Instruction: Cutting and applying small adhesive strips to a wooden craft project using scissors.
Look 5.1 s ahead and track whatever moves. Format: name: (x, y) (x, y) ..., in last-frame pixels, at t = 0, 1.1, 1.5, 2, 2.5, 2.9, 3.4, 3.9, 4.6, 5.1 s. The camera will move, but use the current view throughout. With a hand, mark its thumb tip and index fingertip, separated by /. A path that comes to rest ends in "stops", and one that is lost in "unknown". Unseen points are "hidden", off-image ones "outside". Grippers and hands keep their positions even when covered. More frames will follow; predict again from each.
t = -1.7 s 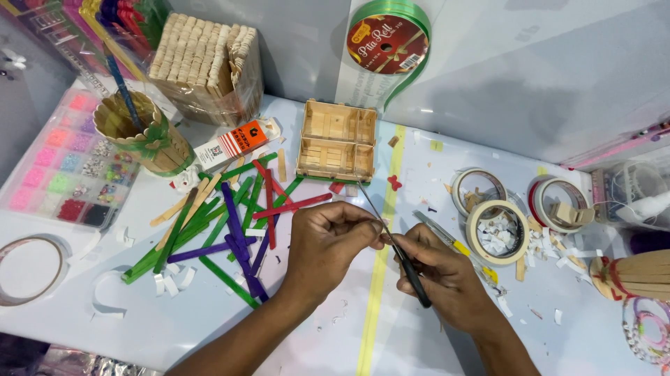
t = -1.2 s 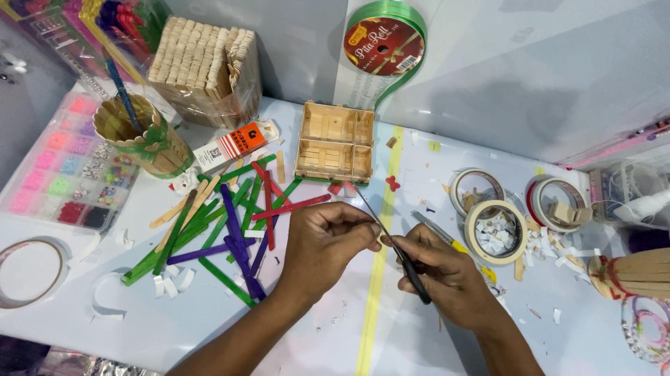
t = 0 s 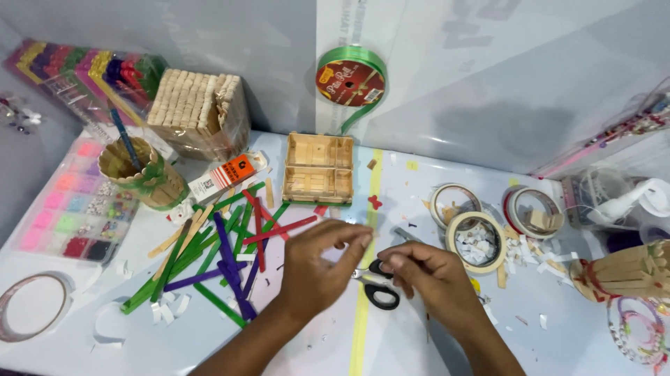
tiny red cutout piece: hidden (388, 255) (384, 251) (386, 252) (377, 241) (378, 246) (368, 230) (370, 208) (371, 202) (365, 206)
left hand: (368, 239)/(371, 231) (388, 259)/(388, 263) (383, 254)/(379, 260) (388, 255)/(387, 249) (376, 243)/(377, 251) (378, 248)/(377, 254) (366, 230)/(364, 241) (314, 203)/(327, 210) (294, 191)/(308, 200) (298, 205)/(300, 200)
right hand: (393, 257)/(379, 257) (402, 255)/(394, 262) (396, 258)/(387, 256) (394, 256)/(388, 260) (404, 246)/(393, 237) (386, 250)/(384, 249) (377, 228)/(375, 236) (388, 195)/(382, 200) (390, 224)/(368, 205) (369, 216)/(361, 212)

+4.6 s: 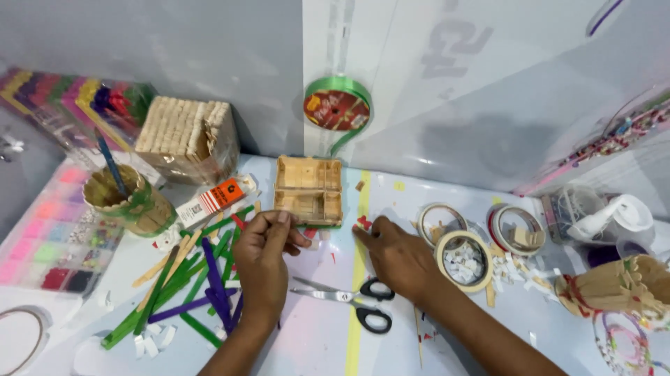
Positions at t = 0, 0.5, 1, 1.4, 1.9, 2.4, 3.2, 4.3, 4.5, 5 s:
small pale pink square piece: (323, 236) (323, 236) (323, 235) (322, 235) (326, 232) (333, 241) (325, 240) (325, 233) (316, 227) (297, 216)
left hand: (283, 216)/(298, 224) (287, 229)/(289, 224) (278, 247)/(282, 237) (310, 238)/(314, 233) (316, 227)/(322, 236) (326, 238)/(324, 253) (315, 233)/(316, 250) (321, 233)/(322, 232) (308, 227)/(314, 226) (289, 219)/(293, 211)
right hand: (379, 245)/(357, 226) (358, 238)/(350, 234) (319, 254)/(313, 245) (328, 245)/(326, 237) (331, 234)/(325, 238) (338, 237)/(340, 251) (332, 246)/(335, 254) (358, 241)/(347, 237) (372, 300)/(360, 280) (375, 314)/(361, 285)

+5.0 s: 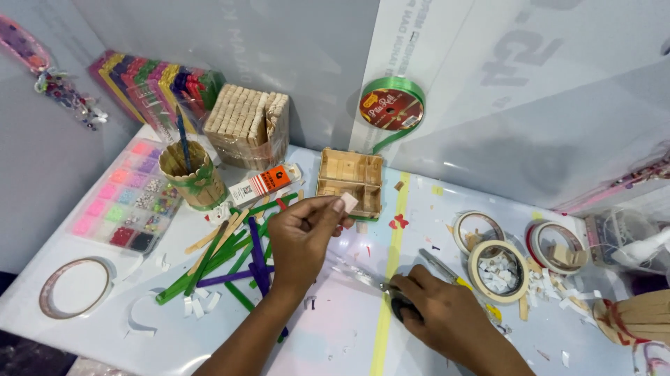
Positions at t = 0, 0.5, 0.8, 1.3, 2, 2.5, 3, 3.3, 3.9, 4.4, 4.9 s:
black-handled scissors: (385, 287) (408, 259) (399, 247) (380, 249) (378, 249) (378, 247) stops
small pale pink square piece: (348, 203) (343, 199) (356, 209) (364, 217) stops
left hand: (341, 204)/(345, 198) (335, 202)/(340, 200) (349, 211)/(353, 209) (357, 217)/(359, 214) (364, 223)/(365, 224) stops
right hand: (406, 309)/(394, 279) (419, 286)/(408, 255) (387, 278)/(390, 239) (374, 274)/(365, 242) (372, 273)/(363, 244) (372, 272)/(363, 241) (369, 273)/(361, 244) (368, 272)/(359, 248) (373, 271)/(360, 251) (368, 271)/(358, 243) (368, 273)/(361, 244)

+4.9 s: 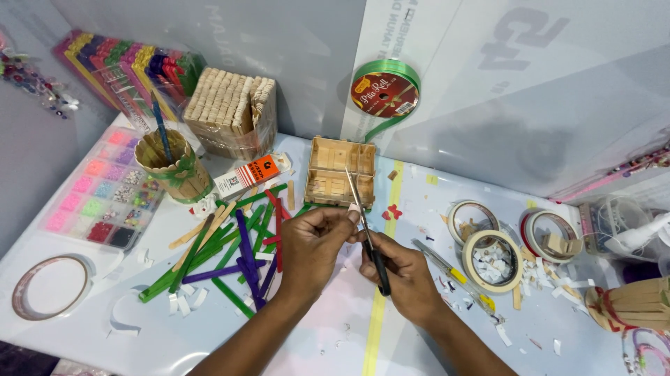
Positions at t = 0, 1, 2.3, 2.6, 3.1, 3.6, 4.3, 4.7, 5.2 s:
small pale pink square piece: (354, 210) (359, 215) (358, 213) (356, 215) (359, 221) (359, 222) (357, 223) (357, 225) (357, 232)

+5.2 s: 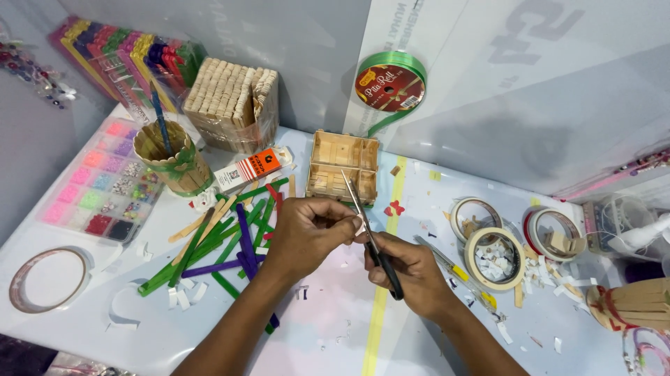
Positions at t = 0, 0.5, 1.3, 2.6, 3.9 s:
small pale pink square piece: (360, 228) (359, 228) (357, 223) (360, 217) (360, 214)
right hand: (368, 269)/(357, 242) (367, 272)/(357, 241) (369, 271)/(356, 239) (366, 267)/(357, 236) (366, 266)/(365, 223)

